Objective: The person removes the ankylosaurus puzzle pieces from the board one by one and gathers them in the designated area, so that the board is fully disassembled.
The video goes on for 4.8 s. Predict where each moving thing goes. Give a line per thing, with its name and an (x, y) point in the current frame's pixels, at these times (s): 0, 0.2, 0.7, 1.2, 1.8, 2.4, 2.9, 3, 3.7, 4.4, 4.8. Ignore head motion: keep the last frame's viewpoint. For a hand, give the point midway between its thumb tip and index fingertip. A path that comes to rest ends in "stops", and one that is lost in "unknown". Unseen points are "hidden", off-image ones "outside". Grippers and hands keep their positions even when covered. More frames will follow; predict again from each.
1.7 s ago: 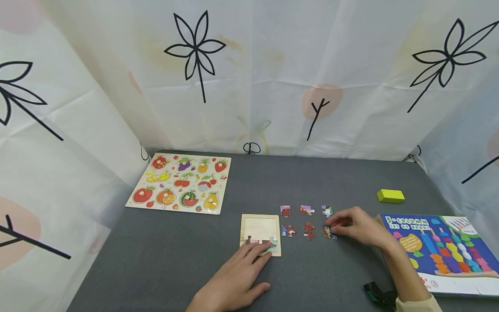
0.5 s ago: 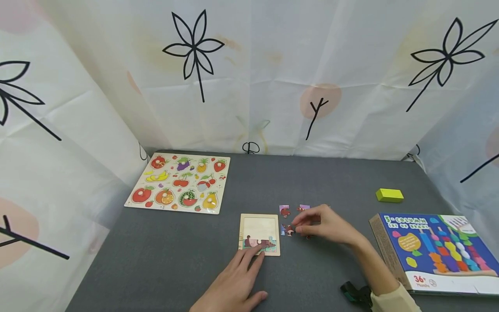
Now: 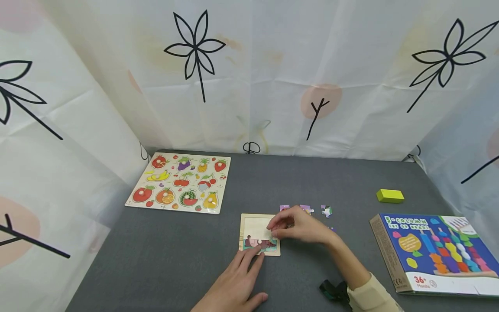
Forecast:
teal and brown corner puzzle piece: (246, 244) (246, 244) (246, 244) (249, 244) (257, 240) (283, 244) (290, 255) stops
left hand: (266, 279) (266, 279) (265, 279) (266, 279) (267, 279) (267, 280) (266, 280) (267, 280) (272, 279) (284, 285) (284, 283)
right hand: (270, 235) (261, 237) (251, 241) (249, 241) (257, 235) (284, 241) (290, 251) (291, 252) (289, 252) (260, 240) (254, 244)

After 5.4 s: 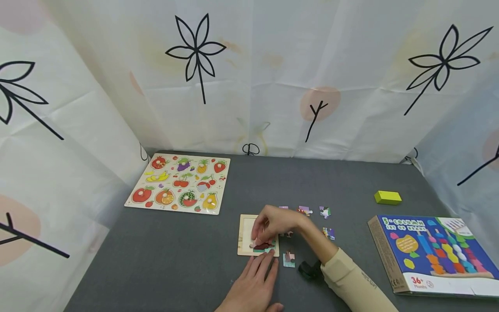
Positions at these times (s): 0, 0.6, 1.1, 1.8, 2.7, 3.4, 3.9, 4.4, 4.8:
brown puzzle piece with teal edge: (260, 246) (263, 242) (279, 244) (305, 256) (312, 262) stops
mint green and brown corner puzzle piece: (271, 246) (271, 246) (271, 246) (271, 246) (271, 246) (270, 245) (270, 246) (270, 246) (282, 246)
right hand: (255, 244) (259, 237) (280, 241) (304, 254) (299, 254) (275, 243) (271, 243) (271, 242) (283, 243)

